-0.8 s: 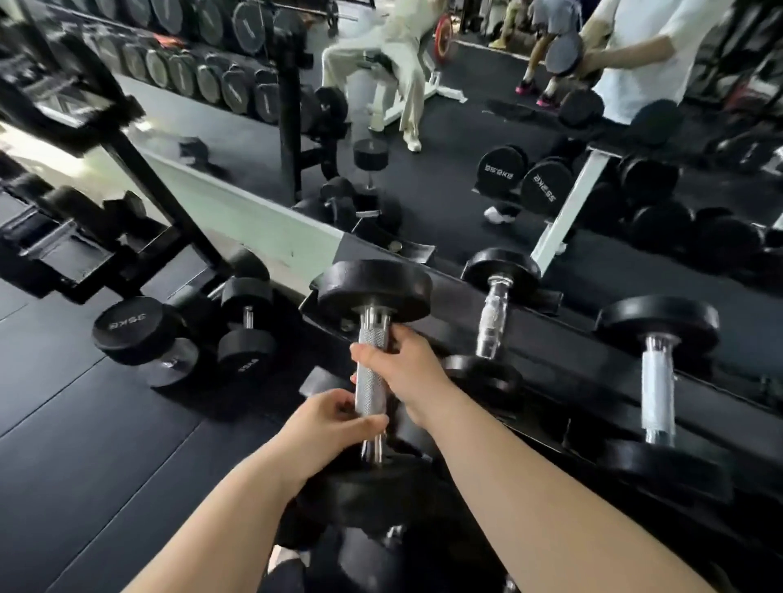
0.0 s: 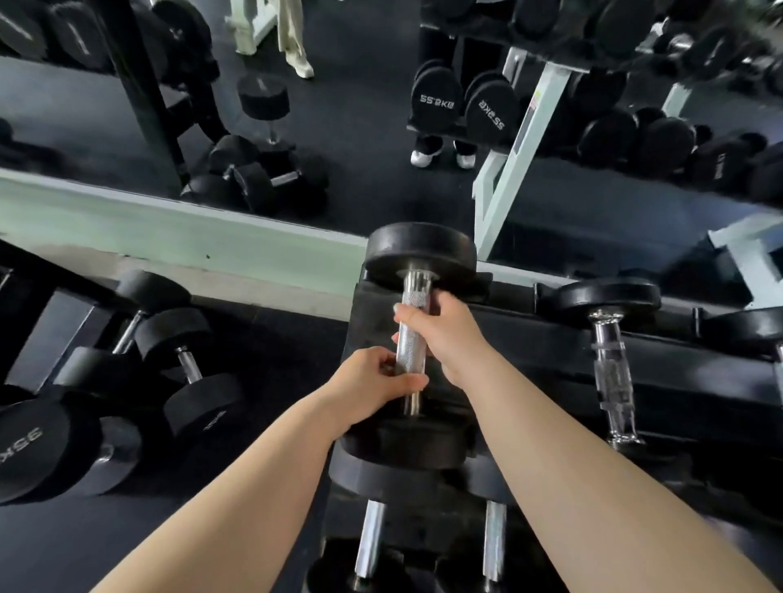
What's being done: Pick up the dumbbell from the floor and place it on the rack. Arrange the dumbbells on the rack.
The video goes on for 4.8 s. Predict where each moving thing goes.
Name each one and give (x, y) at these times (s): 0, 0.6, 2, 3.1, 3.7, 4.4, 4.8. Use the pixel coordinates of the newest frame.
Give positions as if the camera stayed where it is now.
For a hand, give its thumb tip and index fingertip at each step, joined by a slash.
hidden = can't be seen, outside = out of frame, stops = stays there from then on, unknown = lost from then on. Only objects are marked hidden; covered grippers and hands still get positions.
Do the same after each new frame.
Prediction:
large black dumbbell with straight chrome handle: (412, 342) (423, 345) (431, 355) (473, 355) (473, 355) hidden hidden
small black dumbbell with contoured chrome handle: (614, 379) (614, 379) (614, 379) (621, 382) (628, 389) (642, 388) (642, 388)
medium black dumbbell with straight chrome handle: (773, 379) (773, 379) (773, 379) (773, 379) (773, 379) outside outside
left hand: (429, 375)/(412, 370) (392, 362)/(404, 359) (429, 286)/(421, 209) (630, 308)/(629, 266) (644, 318)/(632, 267) outside/(776, 355) outside
right hand: (392, 307)/(397, 294) (418, 320)/(424, 315) (429, 360)/(447, 341) (631, 485)/(637, 381) (654, 475)/(668, 383) outside outside

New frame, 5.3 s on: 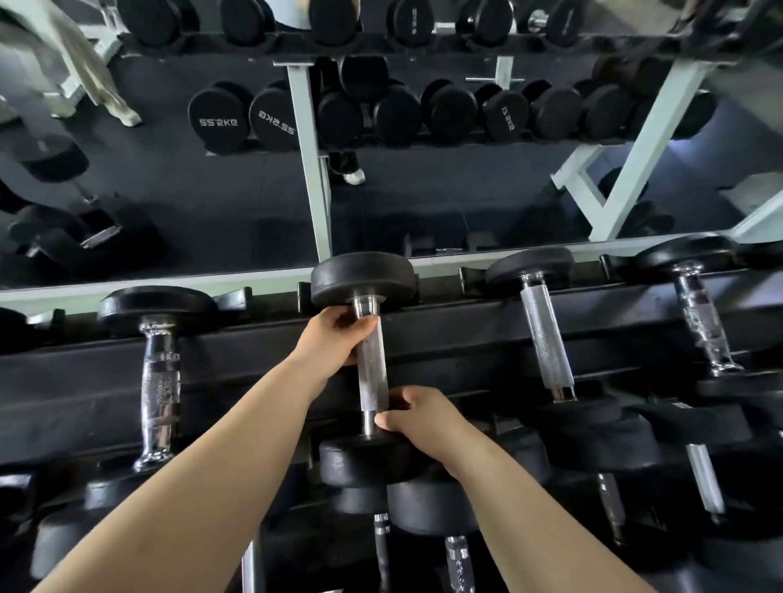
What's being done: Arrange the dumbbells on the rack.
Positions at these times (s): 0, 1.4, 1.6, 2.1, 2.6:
medium black dumbbell with straight chrome handle: (371, 364) (419, 365) (419, 365) (419, 365) hidden
left hand: (376, 315)/(373, 314) (550, 318)/(524, 310) (559, 318)/(525, 308) (679, 320)/(661, 307) (709, 308)/(672, 290)
right hand: (375, 409)/(372, 395) (582, 391)/(559, 373) (607, 392)/(584, 369) (762, 373)/(779, 351) (755, 369)/(764, 352)

